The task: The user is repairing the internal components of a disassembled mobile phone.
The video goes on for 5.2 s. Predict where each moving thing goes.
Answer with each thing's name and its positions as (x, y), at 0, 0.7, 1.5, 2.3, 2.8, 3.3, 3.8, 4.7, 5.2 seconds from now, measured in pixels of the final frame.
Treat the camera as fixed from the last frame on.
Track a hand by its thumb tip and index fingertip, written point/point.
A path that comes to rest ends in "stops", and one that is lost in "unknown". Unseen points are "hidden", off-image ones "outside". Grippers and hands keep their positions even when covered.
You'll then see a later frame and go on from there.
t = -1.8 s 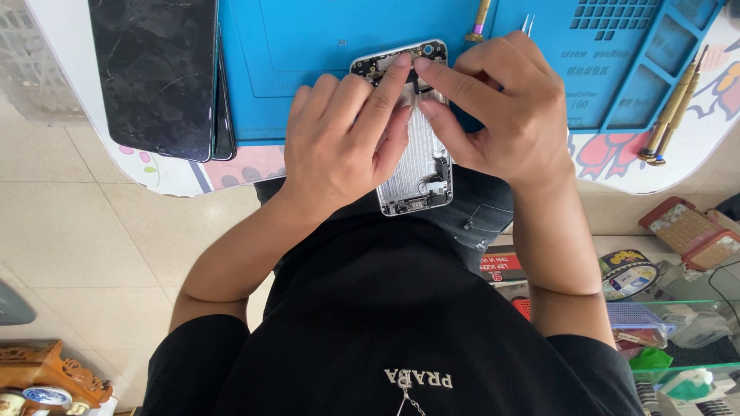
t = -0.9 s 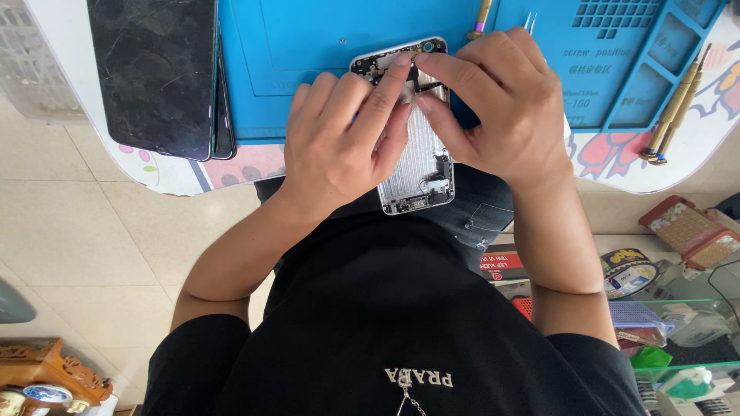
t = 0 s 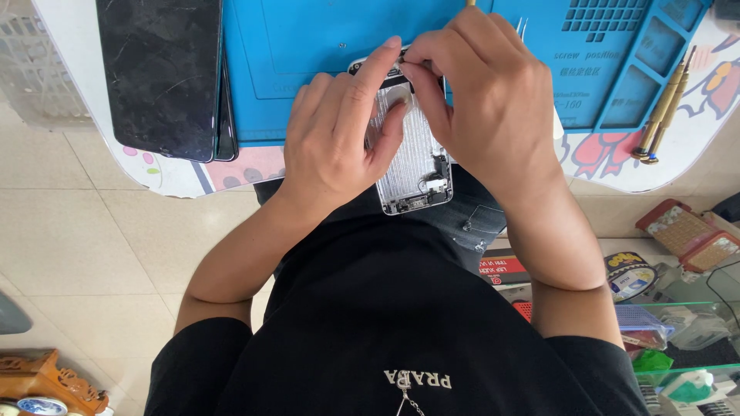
small metal bracket: (401, 60) (455, 53) hidden hidden (436, 68) (426, 61) stops
left hand: (392, 102)/(386, 48) (392, 106)/(384, 48) (407, 98)/(404, 42) (397, 99)/(398, 54) (396, 96)/(393, 51) (398, 95)/(397, 50) (398, 97)/(400, 60) (399, 98)/(406, 58) (394, 94)/(391, 44)
right hand: (417, 68)/(424, 66) (470, 55)/(481, 58) (505, 78)/(494, 71) (479, 81)/(486, 81) (447, 76)/(463, 42) (442, 62)/(472, 3) (441, 62)/(471, 1) (438, 56)/(444, 3) (444, 78)/(438, 65)

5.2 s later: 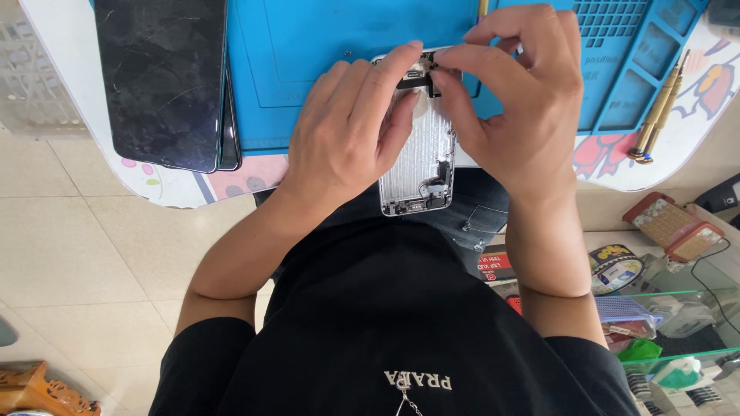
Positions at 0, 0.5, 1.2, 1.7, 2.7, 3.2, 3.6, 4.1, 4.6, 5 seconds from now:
small metal bracket: (432, 64) (427, 62) (416, 70) (421, 71) (415, 76) (420, 76) (426, 73) (421, 69) stops
left hand: (404, 96)/(404, 46) (407, 95)/(405, 47) (412, 94)/(411, 42) (406, 97)/(406, 50) (409, 96)/(407, 75) (411, 98)/(407, 79) (412, 99)/(408, 80) (406, 100)/(411, 71) (405, 98)/(417, 65) (403, 99)/(411, 68)
right hand: (454, 80)/(450, 67) (448, 73)/(451, 64) (434, 76)/(443, 66) (445, 72)/(451, 62) (443, 76)/(439, 71) (444, 79)/(451, 65) (462, 81)/(468, 76) (470, 85)/(449, 68) (459, 83)/(441, 70) (448, 77)/(449, 67)

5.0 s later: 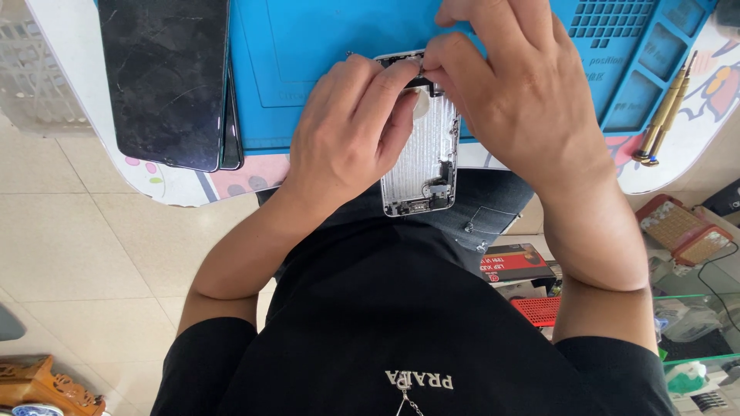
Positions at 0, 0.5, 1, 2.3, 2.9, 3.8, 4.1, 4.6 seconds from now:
small metal bracket: (421, 68) (427, 66) (430, 64) stops
left hand: (405, 96)/(412, 63) (407, 96)/(408, 70) (409, 96)/(418, 65) (403, 104)/(430, 63) (406, 91)/(419, 59) (408, 98)/(431, 61) (411, 98)/(432, 57) (417, 98)/(432, 55)
right hand: (450, 73)/(451, 62) (455, 71)/(456, 60) (463, 77)/(463, 66) (454, 106)/(446, 69) (435, 112)/(440, 67) (448, 102)/(443, 61) (434, 109)/(437, 67) (439, 111)/(440, 70)

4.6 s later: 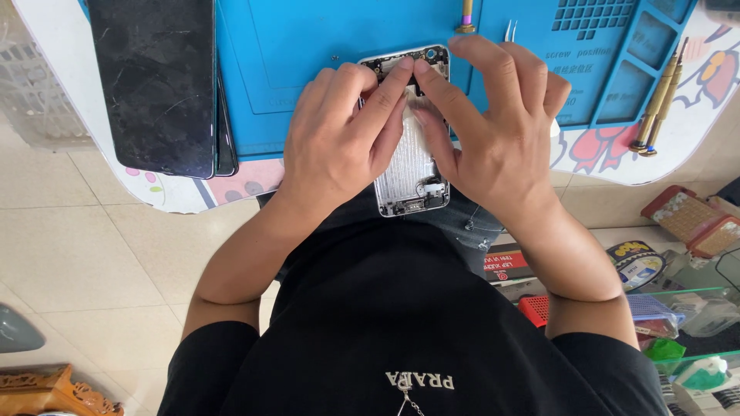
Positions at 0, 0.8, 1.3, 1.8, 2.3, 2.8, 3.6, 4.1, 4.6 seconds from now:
small metal bracket: (413, 62) (422, 51) (416, 58) (464, 75) (516, 128) (530, 111) (478, 136) (435, 123) (412, 151)
left hand: (403, 100)/(413, 58) (401, 89)/(413, 48) (396, 91)/(400, 34) (401, 104)/(401, 57) (398, 135)/(407, 104) (395, 108)/(408, 81) (404, 104)/(407, 80) (424, 135)/(427, 127) (402, 159)/(404, 150)
right hand: (425, 112)/(422, 72) (445, 84)/(445, 53) (431, 67)/(436, 59) (469, 73)/(479, 63) (522, 125)/(528, 123) (541, 117)/(530, 122) (494, 145)/(478, 142) (445, 128)/(426, 125) (460, 166)/(453, 146)

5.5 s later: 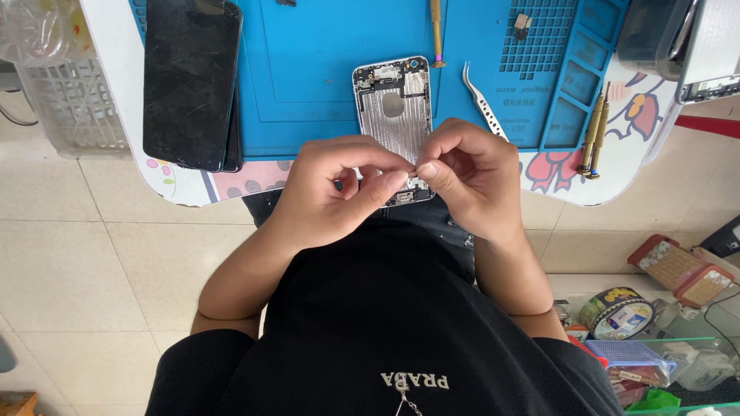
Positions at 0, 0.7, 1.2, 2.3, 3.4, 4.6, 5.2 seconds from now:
small metal bracket: (413, 172) (410, 169) (412, 173) (404, 158) (391, 135) (403, 152) (400, 169)
left hand: (401, 179)/(405, 172) (402, 167)/(400, 158) (402, 170)/(400, 161) (396, 160)/(395, 161) (348, 125)/(358, 123) (375, 148)/(378, 137) (395, 180)/(391, 166)
right hand: (421, 165)/(425, 162) (426, 162)/(416, 170) (427, 173)/(421, 163) (403, 166)/(416, 148) (449, 116)/(452, 113) (405, 153)/(415, 144) (419, 152)/(419, 135)

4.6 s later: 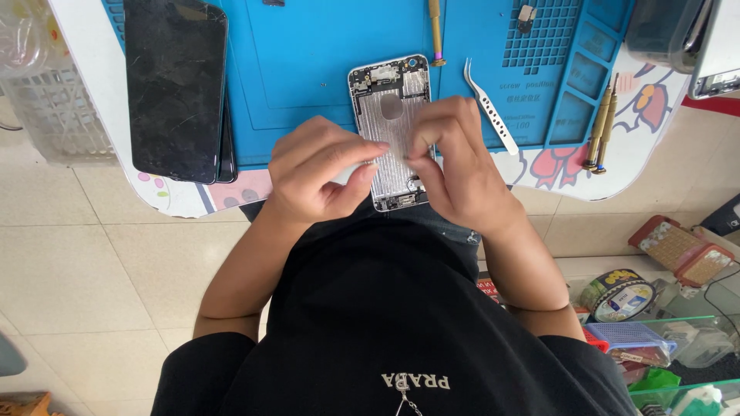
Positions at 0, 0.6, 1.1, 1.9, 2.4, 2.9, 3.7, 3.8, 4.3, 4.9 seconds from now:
small metal bracket: (406, 158) (402, 177) (396, 142) (396, 136) (372, 99) (384, 81) (373, 83) stops
left hand: (376, 155)/(379, 144) (398, 186)/(393, 173) (394, 152)/(392, 140) (394, 144)/(388, 134) (368, 106)/(369, 91) (374, 83)/(389, 79) (361, 81)/(369, 78) (357, 79)/(367, 77) (355, 78)/(365, 74) (360, 81)/(369, 78)
right hand: (407, 157)/(418, 148) (422, 155)/(422, 138) (394, 95)/(390, 64) (411, 95)/(398, 65) (431, 90)/(394, 69) (422, 90)/(395, 69) (421, 104)/(398, 74) (414, 99)/(398, 76) (420, 84)/(399, 72) (420, 77)/(417, 62)

